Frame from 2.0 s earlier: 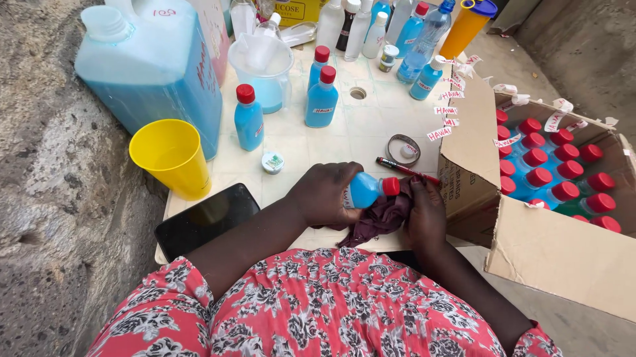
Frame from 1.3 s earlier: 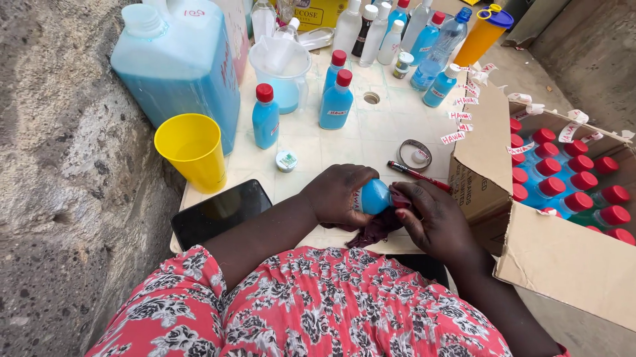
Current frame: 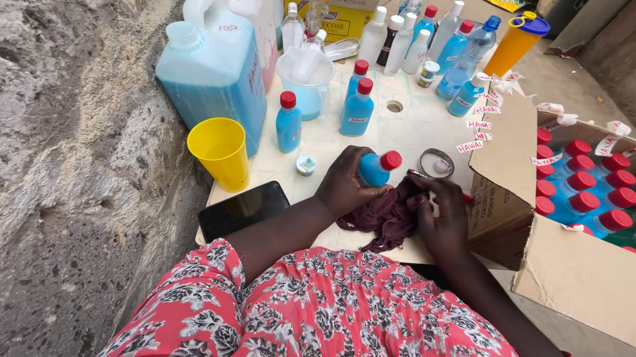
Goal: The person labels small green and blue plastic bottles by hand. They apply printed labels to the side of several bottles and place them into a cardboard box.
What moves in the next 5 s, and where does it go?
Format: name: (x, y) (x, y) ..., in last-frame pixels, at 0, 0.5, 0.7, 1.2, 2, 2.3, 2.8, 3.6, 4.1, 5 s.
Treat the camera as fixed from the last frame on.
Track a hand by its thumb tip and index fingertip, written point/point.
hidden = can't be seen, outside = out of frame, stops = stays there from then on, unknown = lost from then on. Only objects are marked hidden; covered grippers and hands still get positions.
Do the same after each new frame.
small blue bottle with red cap: (375, 169) (329, 141) (327, 130) (370, 172) (372, 184) (367, 183) (359, 176) (360, 188) (363, 197) (368, 213)
dark maroon cloth: (386, 216) (392, 217) (392, 217) (392, 217) (392, 217) (392, 217) (393, 216) (397, 206) (369, 210) (384, 209)
left hand: (387, 186)/(373, 151) (350, 145)/(321, 129) (344, 136)/(317, 118) (368, 178)/(373, 159) (383, 195)/(374, 168) (374, 201)/(370, 169) (367, 189)/(359, 157) (362, 204)/(365, 173) (372, 227)/(377, 187) (385, 227)/(377, 197)
right hand: (424, 197)/(423, 182) (416, 205)/(414, 196) (416, 205)/(415, 195) (411, 208)/(411, 197) (406, 210)/(409, 197) (424, 202)/(424, 200) (448, 197)/(437, 202) (441, 191)/(436, 193) (381, 196)/(399, 189) (400, 182)/(412, 203)

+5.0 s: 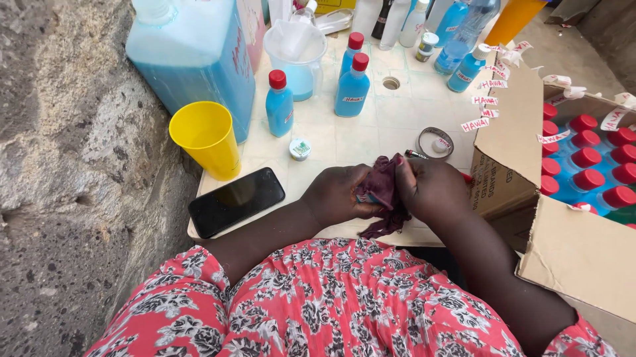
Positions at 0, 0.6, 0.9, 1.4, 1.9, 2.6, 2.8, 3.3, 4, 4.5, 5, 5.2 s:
small blue bottle with red cap: (366, 196) (375, 192) (380, 194) (378, 187) (339, 128) (325, 108) stops
dark maroon cloth: (383, 192) (391, 190) (385, 197) (403, 192) (385, 196) stops
left hand: (384, 210)/(374, 179) (384, 207)/(373, 175) (382, 212)/(375, 186) (378, 202)/(372, 171) (338, 135)/(321, 111) (317, 115)/(299, 81) (321, 108)/(311, 71) (305, 96)/(292, 75) (283, 88)/(268, 72) (289, 79)/(276, 65) (284, 74)/(266, 62) (275, 77)/(267, 56)
right hand: (399, 164)/(412, 184) (410, 159)/(413, 187) (392, 203)/(409, 195) (446, 168)/(428, 193) (391, 202)/(395, 188) (392, 200)/(398, 192) stops

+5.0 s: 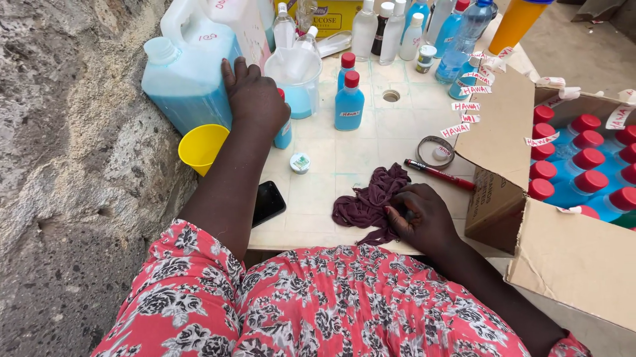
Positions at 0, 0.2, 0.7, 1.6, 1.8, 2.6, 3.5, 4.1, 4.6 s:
small blue bottle with red cap: (349, 104) (349, 104) (355, 105) (265, 145) (261, 143) (251, 135) stops
small blue bottle with red cap: (345, 74) (345, 74) (345, 74) (345, 74) (345, 74) (345, 74) (367, 121) (381, 184) (339, 160)
left hand: (281, 98)/(266, 88) (273, 101)/(266, 83) (354, 98)/(359, 81) (272, 121)/(274, 98) (269, 121)/(270, 97) (320, 104)/(321, 85) (362, 95)/(354, 91) (393, 153)/(378, 149) (340, 143)/(323, 136)
right hand: (387, 207)/(392, 202) (387, 207)/(393, 203) (389, 209)/(393, 202) (387, 208)/(391, 204) (388, 208)/(392, 204) (387, 208)/(391, 204) (387, 207)/(392, 201) (395, 187)/(389, 190) (394, 192)/(386, 188)

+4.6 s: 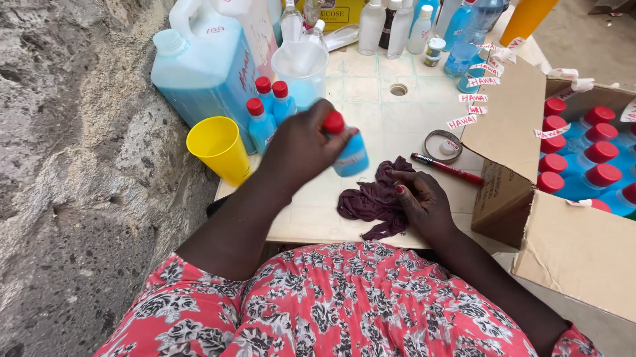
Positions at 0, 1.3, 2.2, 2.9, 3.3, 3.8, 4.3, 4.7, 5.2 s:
small blue bottle with red cap: (347, 149) hidden (281, 134) stops
dark maroon cloth: (376, 200) (376, 200) (376, 200) (388, 214) (393, 188) (354, 138) (331, 81) (370, 80) (379, 133)
clear plastic measuring jug: (300, 73) (300, 73) (348, 89) (374, 132) (405, 122) (453, 100) (461, 100) (456, 103) (454, 104)
left hand: (348, 132)/(331, 125) (333, 119)/(318, 91) (369, 126)/(360, 129) (382, 198)/(381, 194) (380, 198)/(382, 187) (366, 167)/(363, 154) (347, 98)/(339, 83) (372, 93)/(379, 81) (372, 153)/(388, 145)
right hand: (401, 184)/(394, 179) (386, 190)/(396, 192) (386, 202)/(391, 184) (393, 162)/(394, 167) (433, 153)/(429, 161) (459, 147)/(458, 155) (456, 155)/(461, 162) (449, 164)/(461, 165) (433, 161)/(452, 153)

